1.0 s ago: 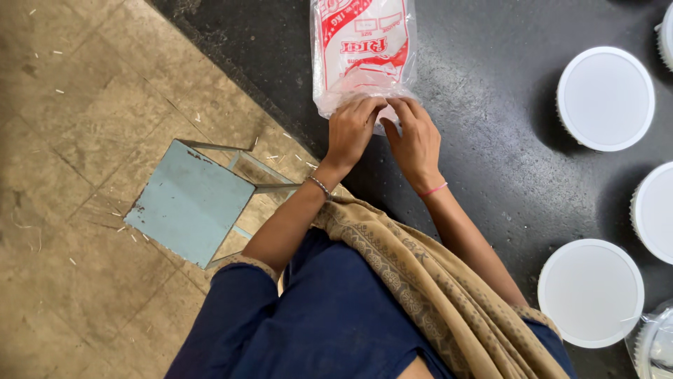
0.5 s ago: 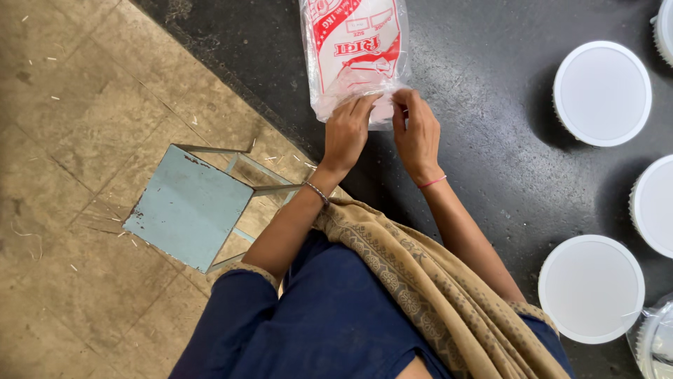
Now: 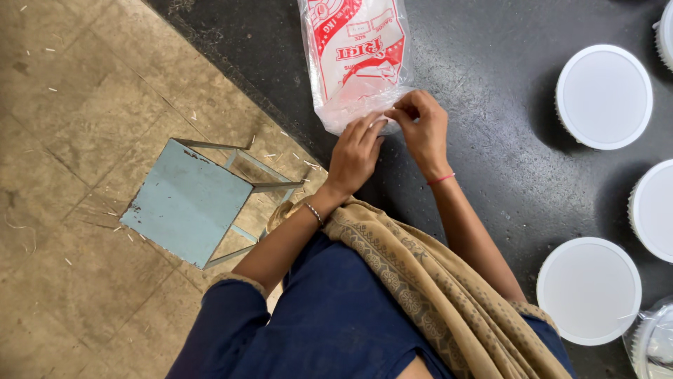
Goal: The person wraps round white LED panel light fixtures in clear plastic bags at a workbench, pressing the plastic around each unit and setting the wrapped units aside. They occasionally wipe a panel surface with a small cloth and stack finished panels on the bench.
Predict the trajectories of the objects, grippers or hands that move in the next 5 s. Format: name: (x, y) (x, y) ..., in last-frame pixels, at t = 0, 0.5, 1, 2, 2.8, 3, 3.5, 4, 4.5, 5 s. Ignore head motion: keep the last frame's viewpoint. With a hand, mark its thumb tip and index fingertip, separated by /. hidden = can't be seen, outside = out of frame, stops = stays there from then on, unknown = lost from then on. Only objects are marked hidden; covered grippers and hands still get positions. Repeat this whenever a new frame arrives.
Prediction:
red-printed packet of plastic bags: (357, 53) (360, 51) (358, 34) (357, 58) stops
clear plastic bag: hidden hidden (458, 143) (539, 261) (496, 235) (508, 248) (499, 260) (503, 257) (543, 293) (505, 285)
left hand: (381, 140)/(383, 119) (399, 136)/(392, 127) (385, 136)/(387, 105) (489, 186)/(482, 159) (456, 231)/(495, 167) (529, 256)/(556, 169) (491, 195)/(495, 188) (504, 204)/(502, 202) (522, 197)/(496, 232) (569, 267)/(571, 279)
right hand: (389, 111)/(400, 107) (400, 129)/(398, 123) (533, 155)/(527, 157) (565, 171)/(575, 172) (547, 206)/(547, 203) (531, 215)/(536, 211) (573, 235)/(584, 231) (586, 225)/(572, 224) outside (586, 306)/(587, 259)

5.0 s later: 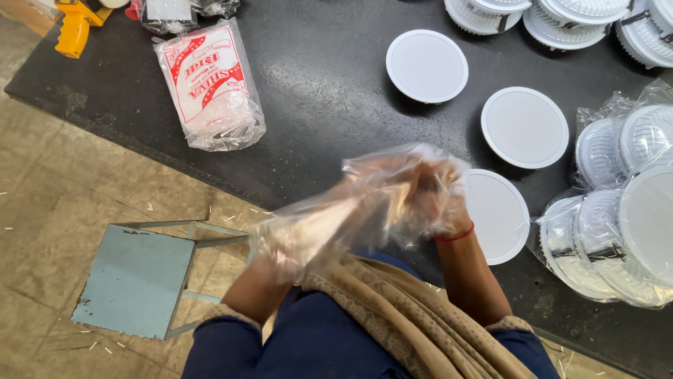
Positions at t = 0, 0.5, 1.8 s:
clear plastic bag: (357, 205) (439, 131) (323, 138)
left hand: (388, 169)/(398, 180) (414, 240)/(412, 256) (348, 174)/(357, 153)
right hand: (420, 197)/(408, 162) (396, 126)/(467, 69) (401, 166)/(399, 161)

